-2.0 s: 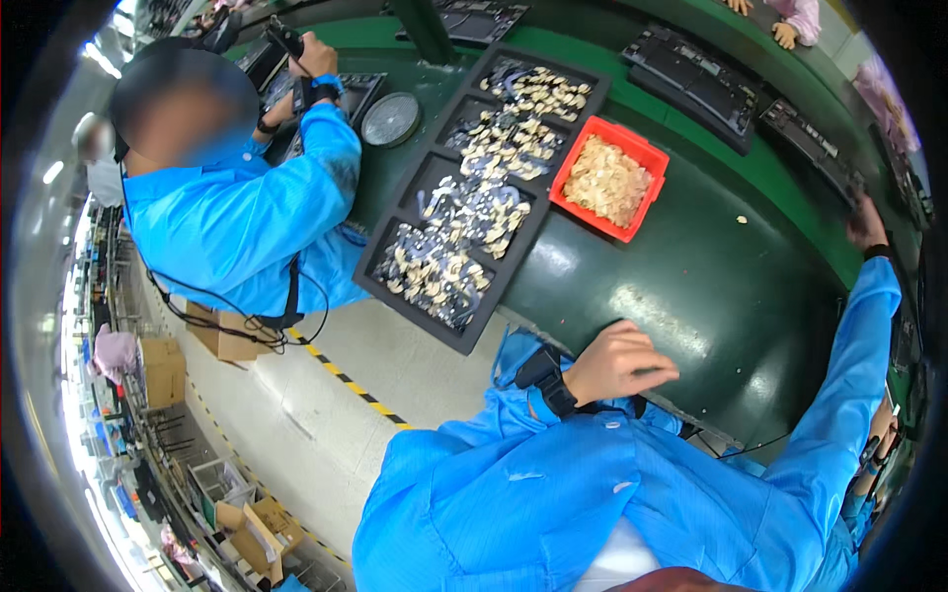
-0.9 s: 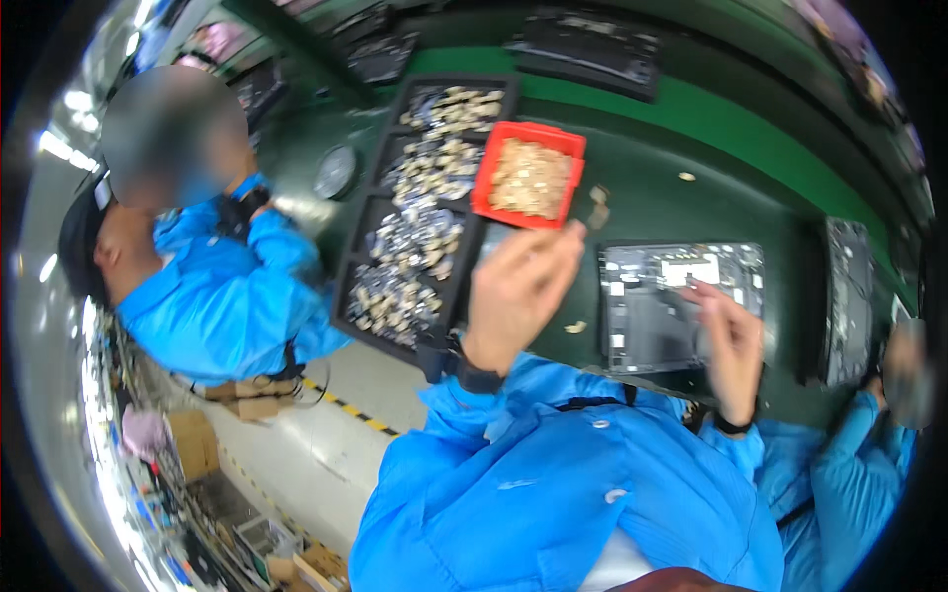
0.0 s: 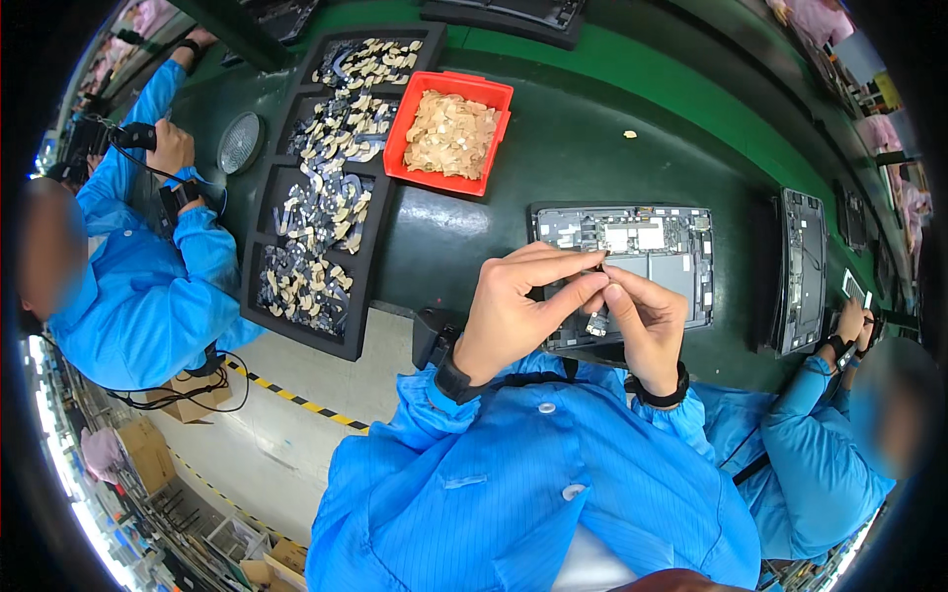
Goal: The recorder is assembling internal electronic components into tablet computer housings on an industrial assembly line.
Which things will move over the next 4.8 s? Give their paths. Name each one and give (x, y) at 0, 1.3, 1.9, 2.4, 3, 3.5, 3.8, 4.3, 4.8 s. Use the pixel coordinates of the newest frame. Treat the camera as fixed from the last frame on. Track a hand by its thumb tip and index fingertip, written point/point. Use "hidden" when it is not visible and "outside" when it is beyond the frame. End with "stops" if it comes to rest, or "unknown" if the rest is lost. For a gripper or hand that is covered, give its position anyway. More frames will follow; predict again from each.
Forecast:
open tablet housing: (622, 271) (622, 271) (622, 271) (620, 270) (604, 315) stops
small black flex cable: (601, 277) (583, 280) (575, 228) (698, 297) (676, 302) (670, 293) stops
left hand: (589, 279)/(596, 249) (567, 289)/(573, 269) (579, 244)/(571, 230) (660, 273)/(677, 229) (627, 297)/(658, 271) (625, 303)/(651, 277) stops
right hand: (605, 294)/(596, 267) (585, 293)/(574, 277) (596, 264)/(592, 231) (701, 293)/(704, 272) (677, 295)/(677, 290) (668, 279)/(666, 277) stops

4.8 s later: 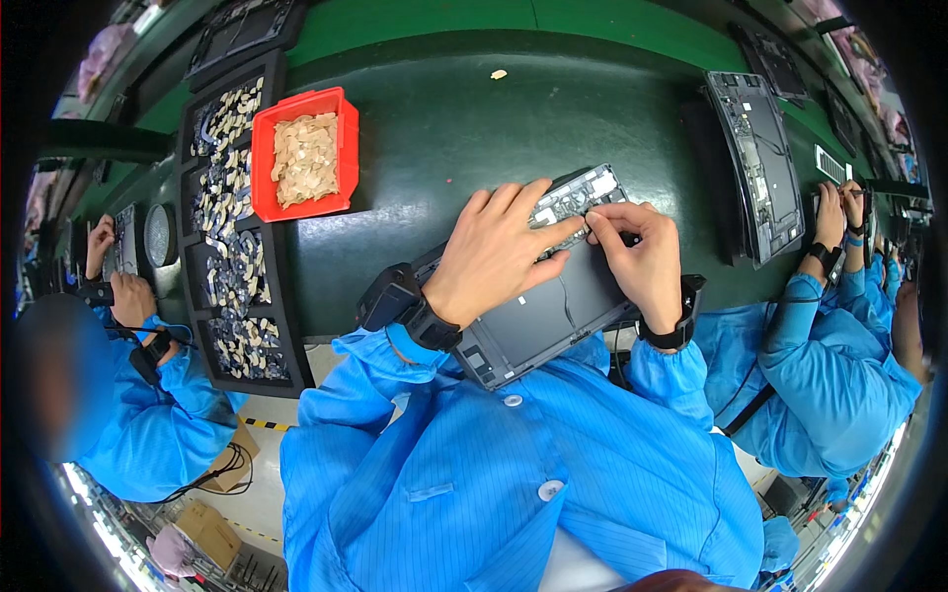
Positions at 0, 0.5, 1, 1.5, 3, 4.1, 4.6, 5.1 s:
open tablet housing: (533, 277) (532, 275) (542, 272) (540, 272) (534, 273) outside stops
small black flex cable: (604, 229) (604, 226) (625, 233) (624, 233) (621, 230) hidden hidden hidden
left hand: (558, 256)/(578, 221) (567, 258)/(577, 220) (615, 255)/(628, 231) (610, 253)/(618, 242) (618, 256)/(620, 240) (547, 294)/(553, 254) (541, 300)/(552, 268) (537, 298)/(547, 269)
right hand: (597, 215)/(594, 214) (623, 213)/(625, 184) (666, 198)/(661, 188) (666, 198)/(660, 184) (664, 198)/(655, 185) outside (777, 258)/(787, 253) (762, 244)/(761, 248)

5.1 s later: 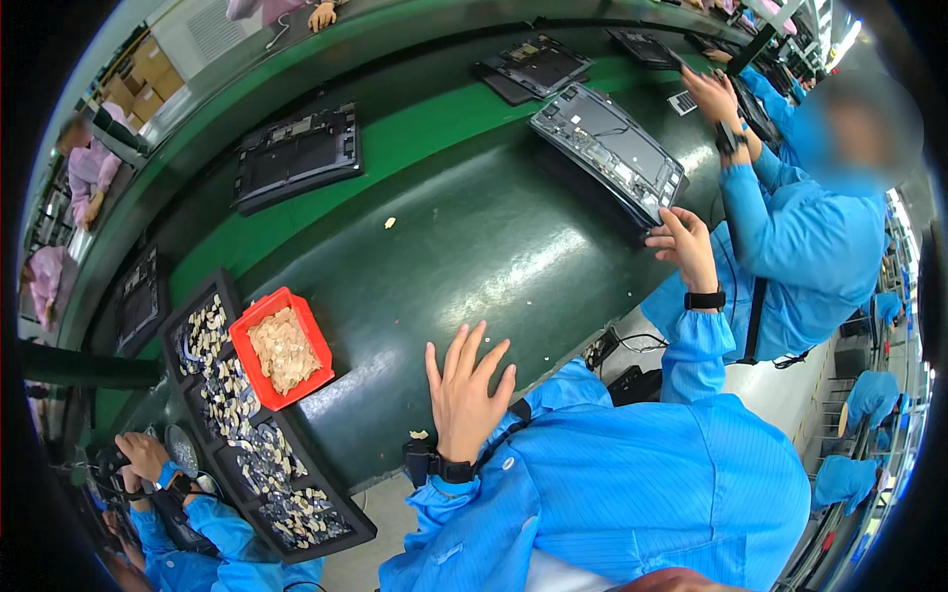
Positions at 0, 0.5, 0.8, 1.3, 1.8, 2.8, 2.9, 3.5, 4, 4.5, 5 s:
open tablet housing: (610, 149) (605, 135) (550, 198) (467, 282) (450, 305) stops
small black flex cable: hidden hidden hidden (258, 428) (234, 452) (420, 335) (420, 337) (427, 357) (425, 350) (429, 356) (429, 373)
left hand: (509, 371)/(504, 346) (508, 372)/(502, 347) (471, 398)/(464, 389) (262, 428)/(250, 420) (238, 455)/(230, 450) (419, 356)/(396, 341) (419, 353)/(397, 333) (420, 368)/(417, 362) (405, 369)/(396, 352) (427, 374)/(411, 356) (414, 380)/(405, 374)
right hand: (661, 209)/(666, 210) (698, 173)/(684, 167) (666, 191)/(647, 181) (564, 233)/(551, 219) (510, 330)/(496, 326) (445, 340)/(423, 326) (445, 347)/(421, 334) (442, 354)/(424, 355) (437, 351)/(418, 347) (446, 357)/(428, 351) (447, 367)/(427, 363)

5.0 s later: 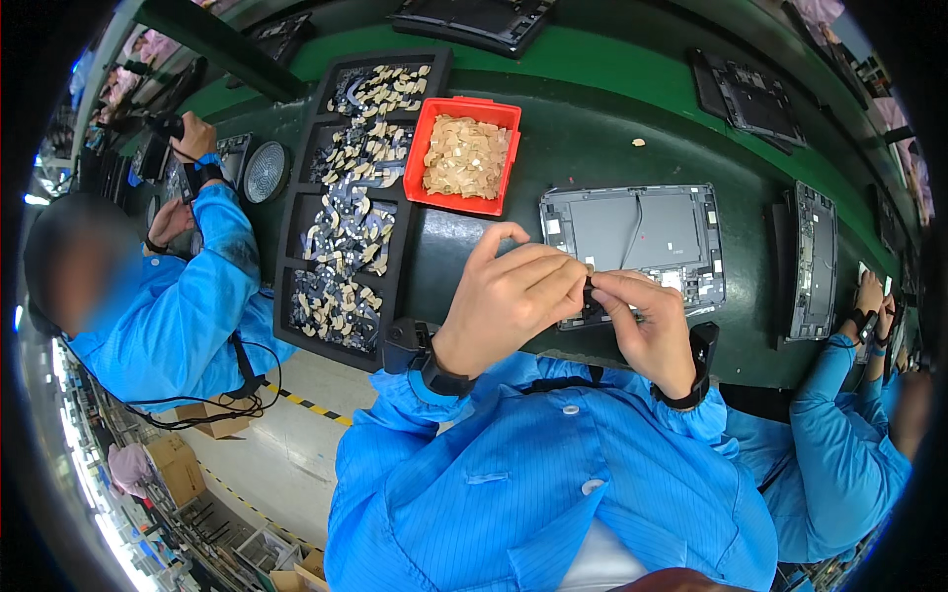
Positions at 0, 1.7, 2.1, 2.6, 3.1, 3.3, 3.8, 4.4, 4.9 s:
open tablet housing: (633, 250) (635, 249) (661, 268) (623, 315) stops
small black flex cable: (588, 287) (717, 297) (674, 403) (682, 321) (681, 284) (677, 284) stops
left hand: (573, 281)/(574, 270) (561, 314)/(539, 273) (615, 206)/(615, 184) (631, 257)/(656, 245) (621, 278)/(663, 269) (616, 283)/(654, 276) (615, 284)/(655, 279) unknown
right hand: (602, 294)/(590, 277) (724, 291)/(720, 282) (662, 418)/(660, 411) (682, 321)/(680, 312) (683, 273)/(684, 267) (680, 274)/(680, 269) (675, 278)/(674, 274) stops

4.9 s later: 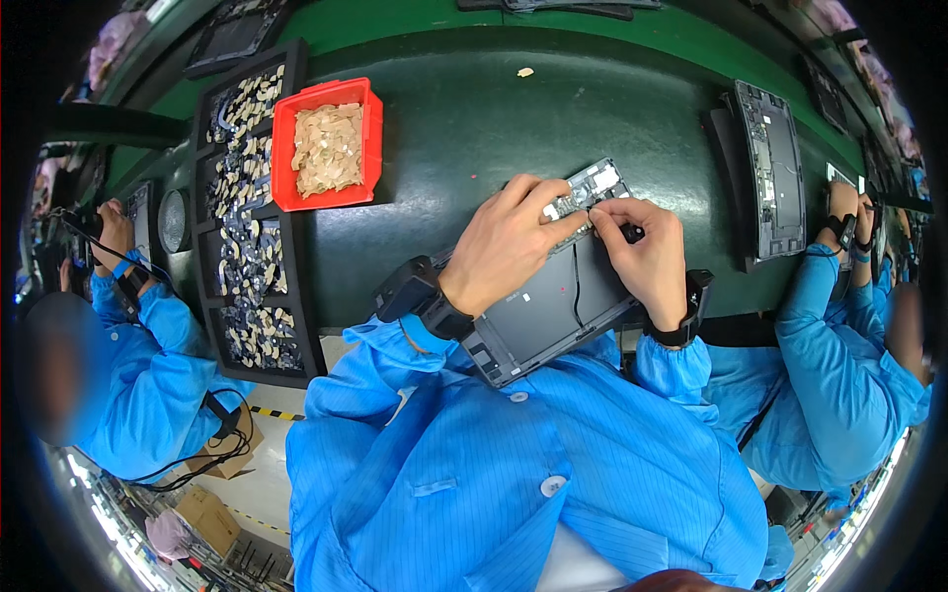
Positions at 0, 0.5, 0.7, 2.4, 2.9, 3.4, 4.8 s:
open tablet housing: (539, 274) (542, 277) (550, 276) (563, 272) (562, 273) (563, 271) (532, 247)
small black flex cable: (600, 221) (610, 217) (614, 227) (632, 236) (630, 233) (628, 226) hidden
left hand: (539, 230)/(580, 216) (557, 225)/(585, 207) (600, 234)/(614, 215) (619, 246)/(625, 234) (617, 242)/(622, 229) (618, 243)/(626, 231) (623, 321)/(625, 247)
right hand: (600, 215)/(600, 209) (630, 200)/(640, 186) (633, 204)/(641, 188) (673, 219)/(659, 205) (672, 221)/(658, 207) (671, 219)/(657, 205) (631, 228)/(642, 216)

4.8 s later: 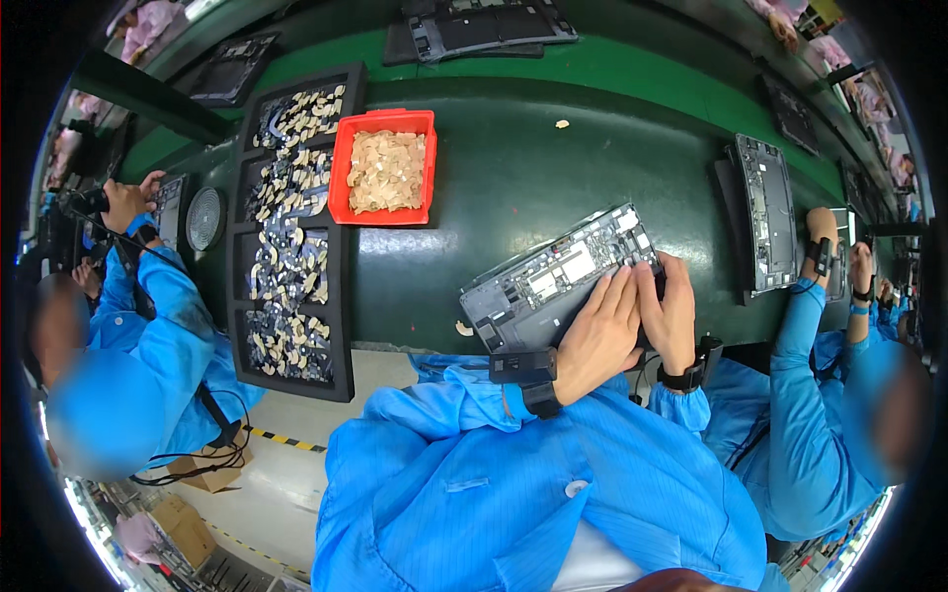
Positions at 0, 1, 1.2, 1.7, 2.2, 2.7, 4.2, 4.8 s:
open tablet housing: (558, 280) (603, 34) (602, 18) stops
open tablet housing: (489, 25) (489, 25) (489, 19) (472, 16) (461, 9) (447, 30) (600, 191) (563, 199)
black foam pad: (400, 46) (400, 46) (417, 43) (443, 56) (424, 45) (379, 50) (525, 257) (525, 257)
small black flex cable: hidden hidden hidden hidden hidden hidden (303, 288) (471, 114)
left hand: (634, 351)/(638, 284) (486, 296)/(482, 285) (490, 290)/(489, 279) (497, 298)/(497, 285) (406, 298)/(377, 264) (399, 282)/(360, 250) (303, 287)/(302, 287) (455, 134)/(450, 122)
right hand: (644, 266)/(653, 256) outside/(602, 1) (508, 30)/(562, 19) (520, 14)/(532, 18) (504, 19)/(516, 32) (446, 25)/outside (652, 183)/(648, 167) (482, 92)/(481, 103)

